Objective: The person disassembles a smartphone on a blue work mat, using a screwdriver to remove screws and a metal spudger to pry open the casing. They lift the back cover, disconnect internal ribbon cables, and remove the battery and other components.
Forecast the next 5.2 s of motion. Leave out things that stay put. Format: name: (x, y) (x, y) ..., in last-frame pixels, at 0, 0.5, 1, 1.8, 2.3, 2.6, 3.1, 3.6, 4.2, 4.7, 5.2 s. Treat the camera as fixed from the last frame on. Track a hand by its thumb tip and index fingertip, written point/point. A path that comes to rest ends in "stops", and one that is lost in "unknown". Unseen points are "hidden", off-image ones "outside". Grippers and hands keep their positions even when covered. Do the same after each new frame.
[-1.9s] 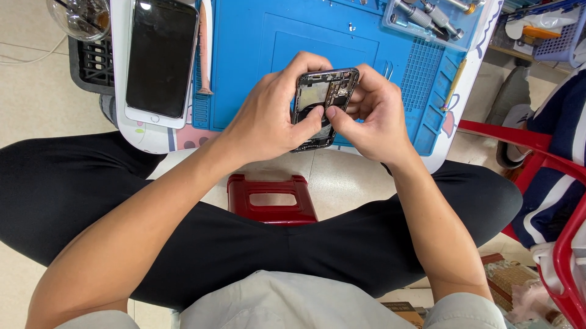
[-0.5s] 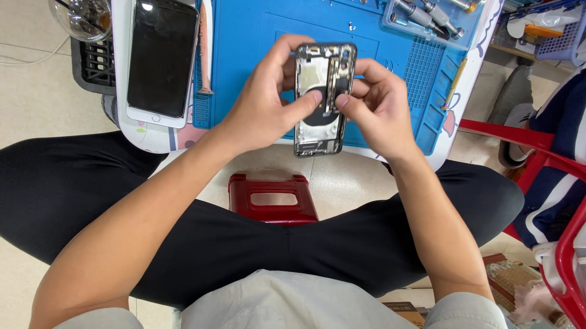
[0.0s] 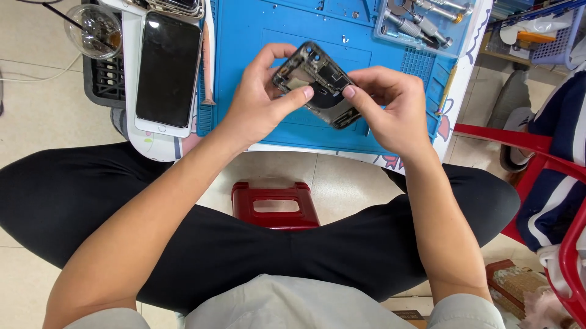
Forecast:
curved metal tweezers: (377, 80) (377, 80) (377, 80) (377, 80) (377, 80) (377, 80) (377, 80) (376, 108) (410, 123) (452, 84) (444, 81)
left hand: (312, 91)/(301, 59) (293, 98)/(306, 73) (296, 96)/(306, 78) (297, 93)/(304, 74) (292, 95)/(303, 78) (297, 94)/(305, 73) (300, 93)/(305, 69) (300, 93)/(302, 68) (299, 94)/(304, 68) (294, 97)/(303, 73) (295, 95)/(305, 73)
right hand: (346, 88)/(343, 83) (338, 86)/(333, 84) (336, 90)/(329, 76) (311, 88)/(318, 72) (312, 81)/(316, 75) (313, 84)/(317, 73) (396, 94)/(387, 81) (379, 109)/(370, 112) (391, 121)/(395, 117) (433, 75)/(432, 75) (425, 74)/(423, 74)

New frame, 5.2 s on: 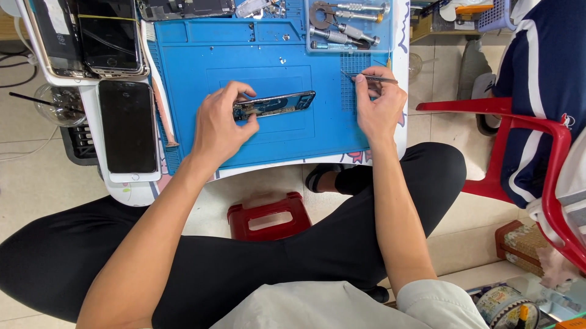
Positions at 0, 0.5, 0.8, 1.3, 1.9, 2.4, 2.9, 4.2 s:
curved metal tweezers: (372, 79) (373, 77) (373, 77) (370, 89) (286, 128) (278, 131) stops
right hand: (362, 74)/(361, 74) (363, 74)/(363, 73) (363, 74)/(362, 73) (360, 83)/(362, 81) (281, 125)/(280, 125) (275, 126)/(275, 127) stops

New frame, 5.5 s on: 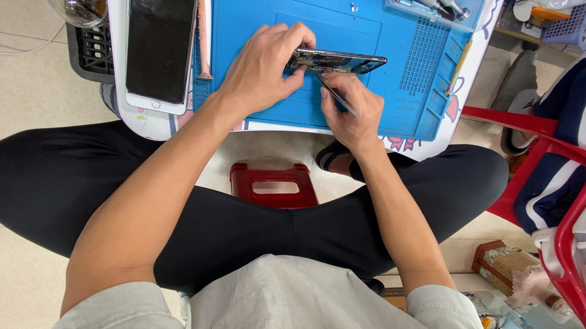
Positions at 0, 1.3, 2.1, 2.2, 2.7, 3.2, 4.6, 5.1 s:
opened smartphone chassis: (333, 62) (335, 58) (332, 60) (335, 60) (330, 61) (316, 58) stops
curved metal tweezers: (335, 93) (398, 79) (389, 98) stops
gray precision screwdriver: (449, 5) hidden outside outside (381, 52) (333, 55) stops
right hand: (327, 85)/(328, 84) (393, 91)/(400, 75) outside outside (392, 37)/(385, 40) (326, 47)/(332, 52) stops

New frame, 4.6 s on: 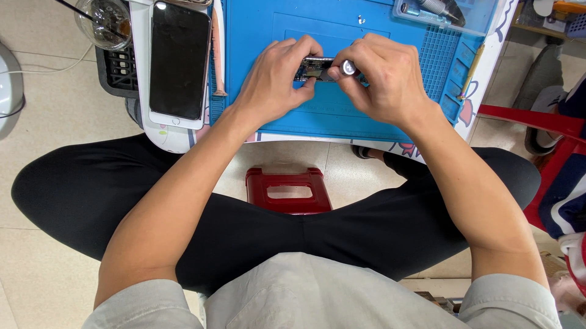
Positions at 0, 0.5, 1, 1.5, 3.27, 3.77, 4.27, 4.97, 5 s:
opened smartphone chassis: (325, 69) (324, 70) (318, 70) (312, 69) (318, 66) stops
left hand: (313, 80)/(315, 61) (313, 80)/(314, 62) (310, 80)/(315, 65) (307, 78)/(311, 64) (311, 73)/(312, 46) (311, 75)/(312, 45) (310, 75)/(315, 43) (312, 76)/(318, 35) (312, 76)/(317, 37)
right hand: (336, 61)/(341, 67) (335, 62)/(340, 67) (330, 63)/(333, 66) (322, 62)/(327, 62) (315, 47)/(335, 44) (330, 40)/(337, 42) unknown

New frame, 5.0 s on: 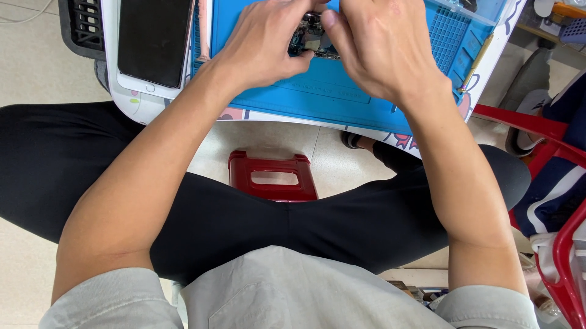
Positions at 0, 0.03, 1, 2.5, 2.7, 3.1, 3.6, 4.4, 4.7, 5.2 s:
opened smartphone chassis: (320, 37) (320, 37) (346, 44) (353, 49) (358, 47) (386, 36) (359, 63) (364, 52) (363, 50) (374, 59)
gray precision screwdriver: hidden hidden (390, 60) (400, 70) (417, 64) (474, 78) (407, 87) (410, 79) (409, 77) (415, 77)
left hand: (312, 52)/(324, 3) (312, 52)/(323, 6) (315, 50)/(321, 25) (324, 53)/(325, 18) (335, 61)/(337, 6) (355, 74)/(352, 9) (355, 69)/(354, 55) (363, 57)/(355, 57) (356, 55)/(351, 55) (356, 62)/(361, 57)
right hand: (334, 9)/(338, 12) (336, 11)/(334, 11) (403, 39)/(392, 34) (386, 46)/(382, 40) (400, 37)/(394, 32) (438, 49)/(438, 39) (374, 73)/(377, 67) (368, 74)/(369, 75) (370, 72)/(369, 75) (378, 62)/(380, 77)

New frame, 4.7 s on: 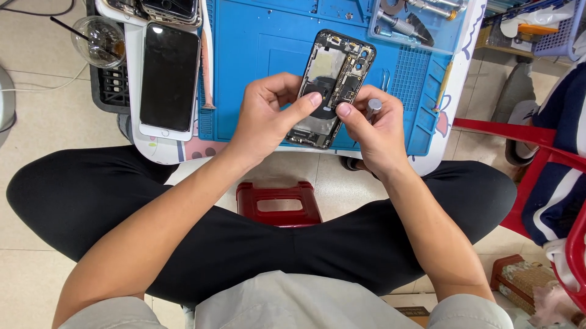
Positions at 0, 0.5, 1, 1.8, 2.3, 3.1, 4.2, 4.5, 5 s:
opened smartphone chassis: (331, 90) (341, 95) (335, 107) (332, 104) (325, 108) (326, 104) (325, 111) (325, 110) (322, 107)
gray precision screwdriver: (374, 107) (379, 106) (371, 131) (367, 121) (365, 121) (370, 125) (360, 133) stops
left hand: (322, 95)/(319, 95) (324, 100)/(329, 95) (315, 97)/(324, 90) (310, 93)/(315, 71) (312, 95)/(319, 81) (308, 87)/(309, 84) (304, 87)/(311, 83) (305, 90)/(311, 84) (306, 92)/(310, 89)
right hand: (340, 106)/(341, 108) (346, 97)/(351, 108) (336, 109)/(348, 128) (338, 106)/(344, 125) (331, 111)/(340, 127) (337, 111)/(351, 139) (327, 117)/(334, 130) (325, 115)/(337, 129) (326, 111)/(336, 125)

